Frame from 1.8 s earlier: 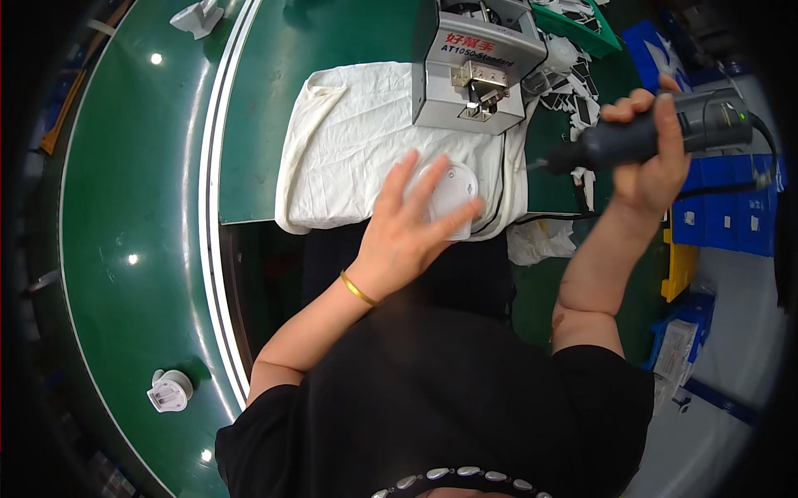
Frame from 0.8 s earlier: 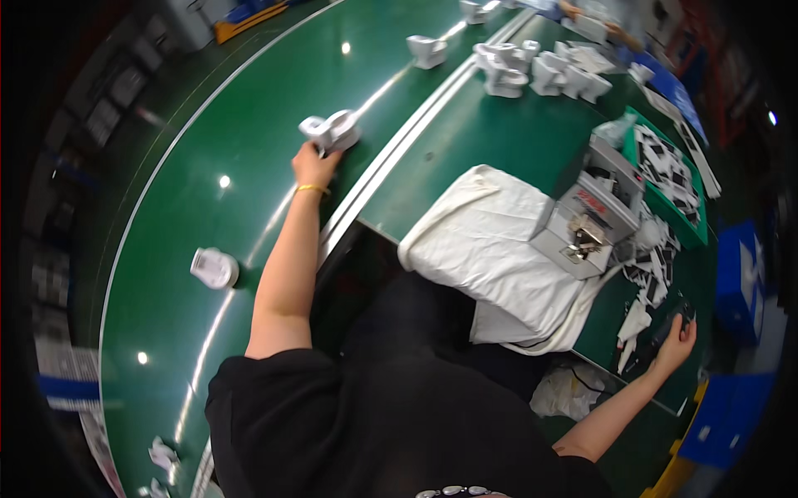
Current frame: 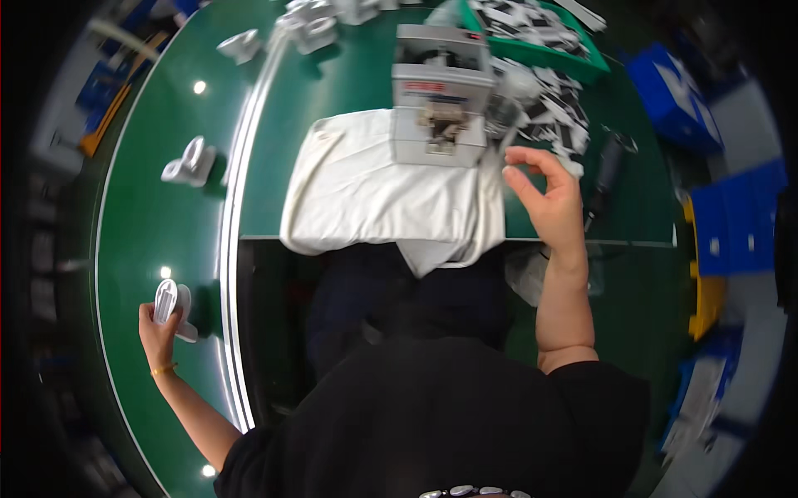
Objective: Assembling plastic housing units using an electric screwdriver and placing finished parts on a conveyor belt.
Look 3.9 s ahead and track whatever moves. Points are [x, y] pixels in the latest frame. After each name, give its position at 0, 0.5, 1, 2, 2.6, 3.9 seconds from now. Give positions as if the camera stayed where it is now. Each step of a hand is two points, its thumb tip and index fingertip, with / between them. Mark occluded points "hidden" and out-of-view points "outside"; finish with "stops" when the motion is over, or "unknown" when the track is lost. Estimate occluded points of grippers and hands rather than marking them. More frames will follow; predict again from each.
white toilet-shaped plastic housing: [173, 308] [415, 170] [478, 195] [433, 225] [423, 235] [417, 232]
white plastic battery cover: hidden hidden hidden [441, 227] [425, 235] [420, 250]
left hand: [172, 314]/[157, 304] [372, 163]/[404, 145] [491, 250]/[448, 162] [453, 273]/[430, 183] [438, 276]/[423, 191] [411, 243]/[407, 183]
right hand: [515, 171]/[517, 150] [562, 150]/[575, 152] [564, 147]/[567, 139] [448, 217]/[450, 198] [432, 217]/[435, 197] [428, 237]/[435, 191]

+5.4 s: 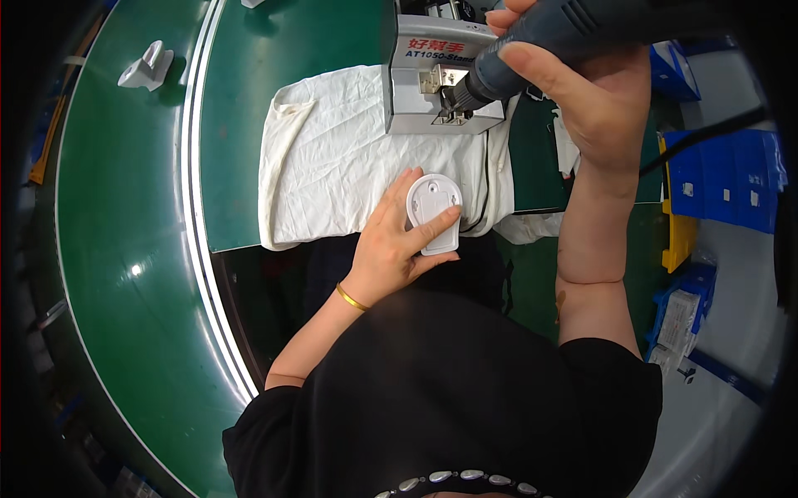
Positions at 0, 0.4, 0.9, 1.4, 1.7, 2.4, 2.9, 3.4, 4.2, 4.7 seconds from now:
dark electric screwdriver: [580, 35] [583, 27] [628, 154] [613, 151] [600, 135] [611, 124] [615, 138] stops
white toilet-shaped plastic housing: [434, 212] [439, 212] [444, 209] [443, 211] [443, 210] [445, 210] [426, 196] [134, 158] [127, 134] [127, 134]
white toilet-shaped plastic housing: hidden hidden hidden hidden hidden hidden outside outside outside [449, 203]
left hand: [448, 258]/[459, 209] [450, 253]/[464, 211] [453, 251]/[469, 209] [455, 250]/[471, 210] [454, 250]/[470, 208] [453, 249]/[468, 207] [417, 249]/[440, 232] [153, 171]/[138, 179] outside [351, 190]/[354, 145]
right hand: [517, 44]/outside [579, 6]/outside [547, 134]/[565, 42] [533, 137]/[548, 60] [521, 124]/[536, 38] [575, 116]/[577, 50] [602, 120]/[606, 120] [602, 113]/[619, 111] [436, 171]/[428, 150] [429, 295]/[466, 180]

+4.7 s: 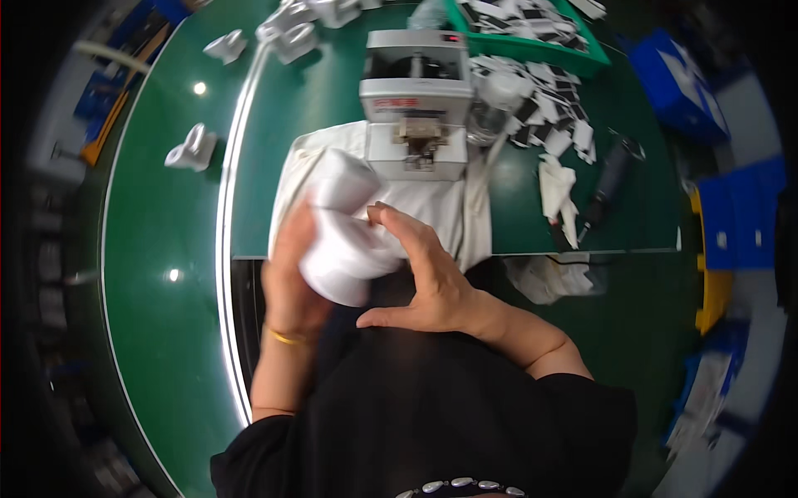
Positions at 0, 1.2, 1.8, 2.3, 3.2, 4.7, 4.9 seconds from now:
dark electric screwdriver: [610, 178] [610, 178] [610, 178] [610, 178] [610, 178] [438, 73] [397, 73]
white toilet-shaped plastic housing: [343, 230] [430, 258] [422, 270] [426, 274] [425, 278] [431, 266] [431, 267]
white plastic battery cover: hidden [512, 189] [423, 268] [410, 283] [405, 295] [413, 269] [412, 266]
left hand: [304, 216]/[329, 185] [446, 310]/[416, 208] [429, 324]/[399, 225] [426, 325]/[401, 231] [400, 286]/[386, 224] [414, 298]/[424, 255] [412, 297]/[424, 255]
right hand: [366, 305]/[383, 216] [504, 194]/[519, 181] [439, 255]/[426, 220] [426, 274]/[418, 253] [415, 275]/[431, 223] [434, 98]/[465, 19] [381, 94]/outside

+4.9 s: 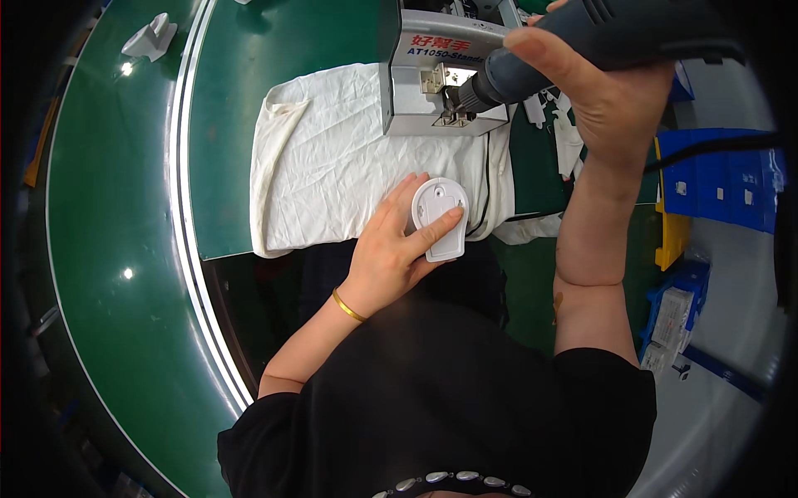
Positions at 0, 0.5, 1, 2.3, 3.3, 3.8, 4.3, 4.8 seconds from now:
dark electric screwdriver: [596, 40] [574, 28] [562, 34] [591, 186] [638, 142] [608, 141] [623, 146] [623, 146]
white toilet-shaped plastic housing: [440, 218] [441, 218] [438, 215] [437, 222] [435, 224] [143, 136] [136, 114] [135, 74]
left hand: [438, 256]/[463, 214] [449, 257]/[463, 211] [448, 254]/[460, 209] [450, 256]/[461, 213] [437, 262]/[463, 245] [175, 155]/[151, 150] [164, 130]/[139, 145] [226, 453]/[221, 467]
right hand: [517, 36]/outside outside outside [539, 172]/[564, 74] [620, 122]/[628, 120] [607, 121]/[613, 119] [539, 148]/[541, 125] [398, 242]/[374, 218]

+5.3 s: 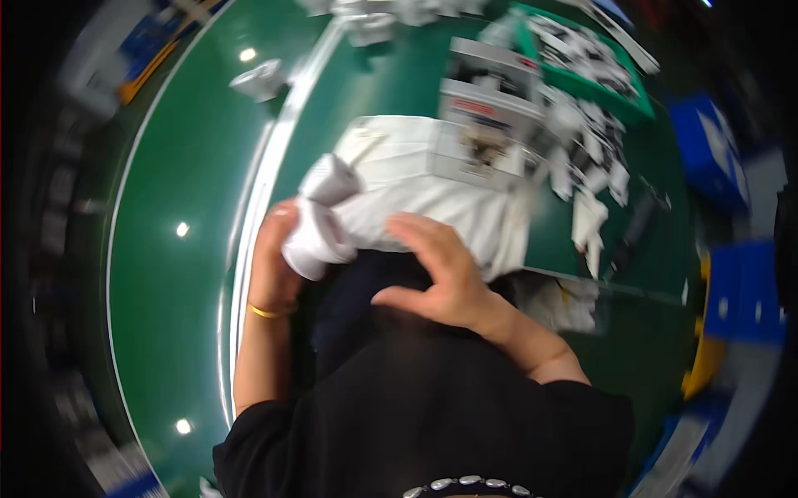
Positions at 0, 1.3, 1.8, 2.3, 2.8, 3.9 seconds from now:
dark electric screwdriver: [637, 227] [637, 227] [637, 227] [637, 227] [637, 227] [525, 89]
white toilet-shaped plastic housing: [320, 218] [477, 237] [468, 246] [462, 236] [450, 244] [451, 261]
white plastic battery cover: hidden [517, 220] [469, 242] [454, 246] [447, 246] [445, 261]
left hand: [288, 216]/[308, 210] [478, 276]/[484, 190] [466, 282]/[476, 195] [450, 237]/[461, 192] [450, 288]/[455, 193] [445, 291]/[462, 246]
right hand: [387, 288]/[396, 226] [540, 214]/[540, 188] [490, 230]/[490, 202] [464, 235]/[490, 184] [611, 205]/[639, 189] [483, 105]/[532, 51]

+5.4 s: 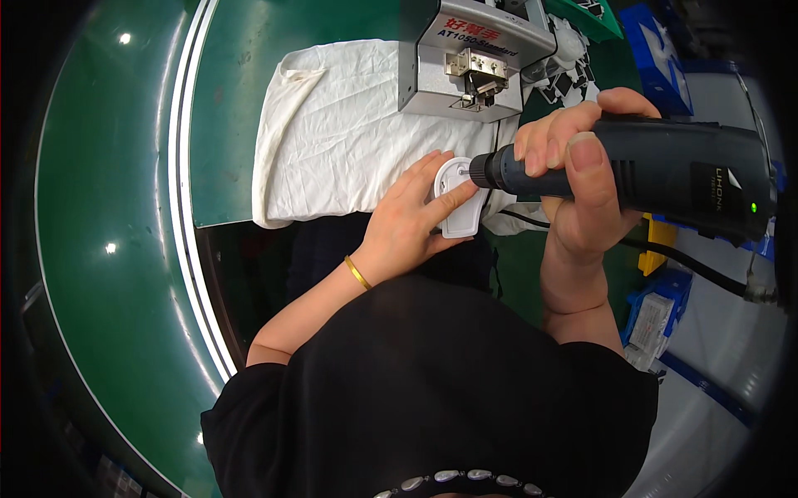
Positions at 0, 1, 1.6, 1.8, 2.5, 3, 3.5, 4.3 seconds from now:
dark electric screwdriver: [630, 172] [639, 133] [600, 135] stops
white toilet-shaped plastic housing: [460, 197] [442, 188] [128, 83] [135, 77] [142, 44] stops
white toilet-shaped plastic housing: hidden [246, 488] [246, 488] [246, 488] [245, 489] [125, 336] [467, 199] [483, 170]
left hand: [459, 234]/[475, 186] [423, 230]/[456, 220] [147, 88]/[131, 99] [154, 85]/[136, 103] [225, 463]/[225, 478] [153, 303]/[108, 289] [470, 236]/[515, 142] [487, 221]/[442, 107]
right hand: [583, 146]/[606, 81] [621, 114]/[631, 118] [604, 120]/[614, 121] [606, 113]/[619, 108] [484, 137]/[476, 112] [483, 174]/[479, 152] [464, 252]/[467, 172] [551, 122]/[555, 113]

